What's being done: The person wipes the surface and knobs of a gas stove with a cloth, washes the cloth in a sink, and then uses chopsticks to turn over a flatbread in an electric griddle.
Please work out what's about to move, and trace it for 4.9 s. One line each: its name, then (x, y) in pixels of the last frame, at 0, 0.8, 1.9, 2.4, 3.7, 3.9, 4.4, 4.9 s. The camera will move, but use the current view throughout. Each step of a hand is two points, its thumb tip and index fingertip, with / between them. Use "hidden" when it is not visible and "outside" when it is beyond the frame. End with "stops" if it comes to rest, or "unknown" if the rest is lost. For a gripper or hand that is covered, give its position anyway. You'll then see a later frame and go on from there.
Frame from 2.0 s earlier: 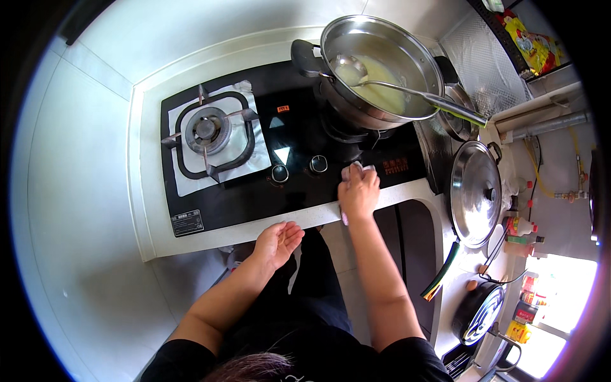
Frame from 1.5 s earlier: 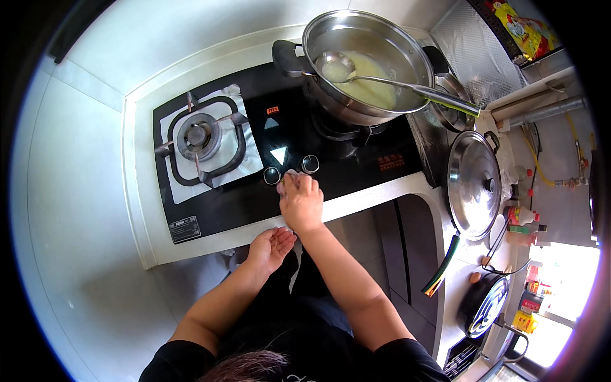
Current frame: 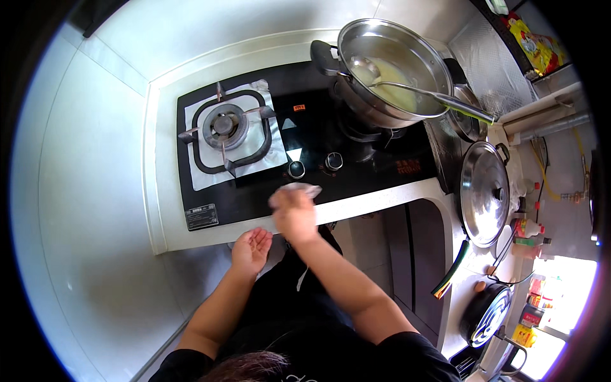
pink cloth: (299, 192) (264, 195) (211, 215) (362, 189) (342, 198) (247, 227) (227, 249) (359, 314)
left hand: (252, 230)/(259, 229) (242, 241)/(249, 240) (235, 271)/(240, 270) (244, 252)/(251, 252) (259, 249)/(265, 249) (233, 257)/(239, 256) (223, 265)/(228, 264) (313, 270)/(319, 274)
right hand: (281, 208)/(277, 197) (255, 215)/(250, 201) (223, 227)/(210, 218) (370, 205)/(365, 195) (347, 218)/(344, 203) (258, 241)/(249, 233) (233, 255)/(227, 254) (362, 319)/(365, 305)

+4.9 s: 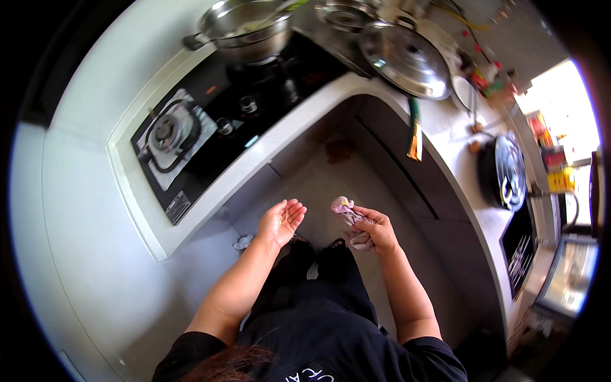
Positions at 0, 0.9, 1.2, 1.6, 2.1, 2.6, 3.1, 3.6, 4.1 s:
pink cloth: (352, 222) (377, 363) (368, 359) (366, 333) (363, 330) (379, 344) (462, 297) (502, 236) (510, 192)
left hand: (285, 201)/(293, 202) (420, 328)/(415, 334) (408, 338)/(391, 346) (394, 330)/(373, 330) (387, 332)/(371, 333) (403, 342)/(390, 350) (479, 274)/(474, 283) (504, 223)/(499, 226) (519, 196)/(513, 195)
right hand: (358, 224)/(353, 210) (385, 369)/(387, 369) (375, 368)/(376, 365) (370, 341)/(370, 339) (363, 338)/(363, 337) (382, 351)/(382, 348) (467, 303)/(470, 299) (510, 239)/(510, 234) (518, 193)/(516, 189)

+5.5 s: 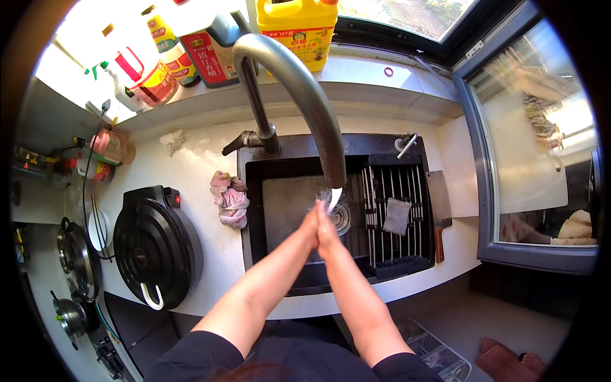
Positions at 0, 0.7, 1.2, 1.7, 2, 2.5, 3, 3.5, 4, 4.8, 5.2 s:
pink cloth: (230, 200) (230, 200) (229, 195) (324, 209) (320, 208) (323, 217) (321, 222) (324, 211) (335, 218) (324, 219) (315, 226)
left hand: (318, 199)/(328, 207) (320, 211)/(326, 210) (245, 218)/(238, 200) (325, 202)/(325, 206) (321, 195)/(317, 205) (317, 213)/(310, 209) (319, 221)/(318, 202) (326, 211)/(326, 209) (311, 221)/(307, 220) (309, 209)/(314, 212) (306, 208)/(318, 216)
right hand: (323, 203)/(311, 208) (316, 207)/(315, 212) (313, 211)/(316, 211) (328, 208)/(330, 199) (322, 218)/(326, 207) (333, 227)/(330, 206) (330, 222)/(325, 212) (315, 223)/(320, 204) (347, 212)/(347, 206) (343, 212)/(343, 206) (330, 208)/(325, 204)

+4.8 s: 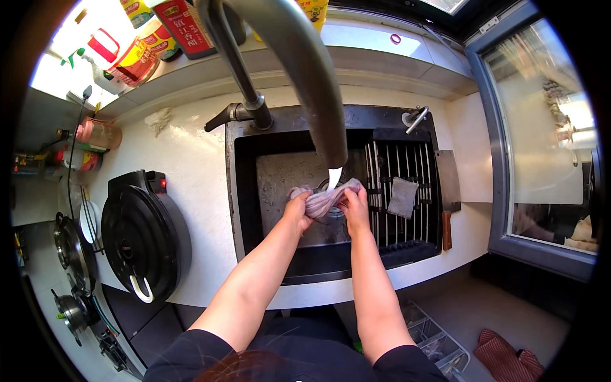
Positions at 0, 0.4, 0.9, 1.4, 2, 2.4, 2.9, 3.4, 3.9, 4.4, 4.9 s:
pink cloth: (324, 199) (315, 206) (325, 193) (309, 200) (324, 191) (321, 196) (305, 203) (316, 204) (317, 222) (317, 231) (316, 248)
left hand: (308, 188)/(312, 191) (303, 187)/(317, 195) (315, 186)/(320, 194) (285, 179)/(298, 180) (316, 177)/(330, 180) (312, 189)/(314, 185) (294, 181)/(277, 178) (241, 137)/(219, 131) (331, 238)/(331, 226) (327, 253)/(325, 243) (327, 277)/(333, 260)
right hand: (344, 192)/(345, 185) (330, 187)/(325, 182) (329, 187)/(326, 195) (326, 192)/(327, 194) (328, 212)/(323, 213) (342, 196)/(345, 183) (317, 185)/(312, 183) (330, 183)/(328, 186) (313, 202)/(307, 192) (309, 202)/(305, 195) (311, 245)/(301, 210)

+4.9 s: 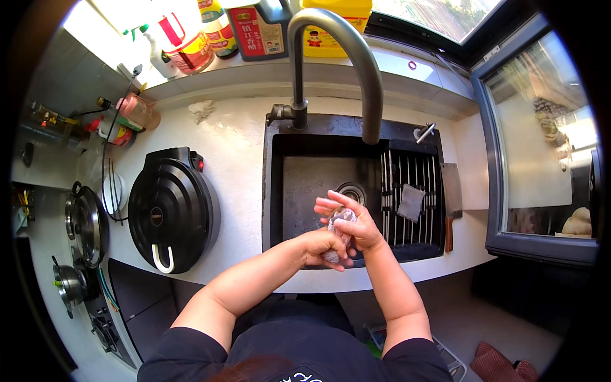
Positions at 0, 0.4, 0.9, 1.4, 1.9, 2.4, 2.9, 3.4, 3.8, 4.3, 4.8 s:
pink cloth: (339, 229) (334, 241) (329, 234) (319, 219) (301, 235) (238, 173) (239, 134) (232, 180) stops
black electric griddle lid: (168, 213) (168, 213) (168, 213) (168, 213) (168, 213) (168, 213) (168, 213) (168, 213) (168, 213) (180, 201) (167, 199)
left hand: (346, 256)/(351, 244) (347, 260)/(343, 251) (338, 252)/(336, 246) (315, 219)/(313, 216) (302, 200)/(318, 215) (258, 229)/(267, 230) (265, 225)/(271, 228) (274, 206)/(301, 204) (271, 271)/(267, 266) (147, 266)/(143, 261) (133, 250)/(137, 245)
right hand: (337, 223)/(330, 195) (329, 208)/(329, 222) (323, 205)/(321, 209) (320, 218)/(331, 200) (309, 218)/(304, 204) (235, 206)/(227, 186) (239, 153)/(240, 144) (336, 210)/(327, 201) (288, 234)/(291, 222) (178, 268)/(179, 266) (147, 246)/(155, 243)

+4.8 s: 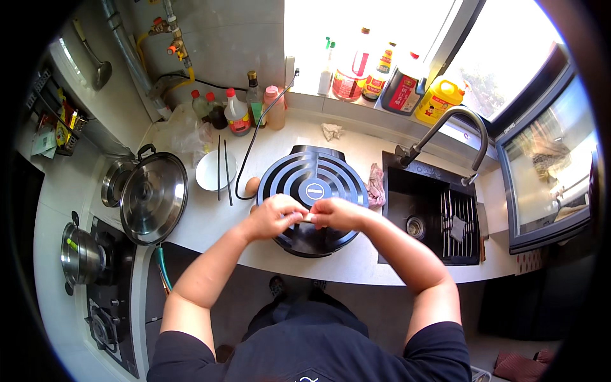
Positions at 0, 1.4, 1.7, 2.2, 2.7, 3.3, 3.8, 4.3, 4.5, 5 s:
black electric griddle lid: (312, 189) (318, 105) (324, 104) stops
pair of black chopsticks: (223, 169) (223, 169) (223, 169) (219, 168) (299, 224) (363, 223) (379, 211) (352, 195) (354, 179) (334, 244)
round flatbread: hidden (310, 207) (310, 207) (310, 207) (310, 207) (310, 207) (310, 207) (311, 203) (311, 182) (310, 213)
left hand: (300, 218)/(303, 215) (275, 49)/(299, 62) (255, 216)/(258, 213) (220, 186)/(227, 188) (267, 254)/(274, 256) (294, 238)/(301, 245) (290, 231)/(296, 236) (278, 228)/(282, 233) (271, 229)/(275, 232) (271, 246)/(275, 248)
right hand: (311, 219)/(313, 220) (342, 71)/(351, 55) (306, 239)/(311, 229) (260, 275)/(263, 267) (279, 254)/(270, 239) (364, 216)/(367, 215) (399, 195)/(393, 204) (380, 185)/(371, 193) (385, 167)/(378, 176) (356, 247)/(355, 247)

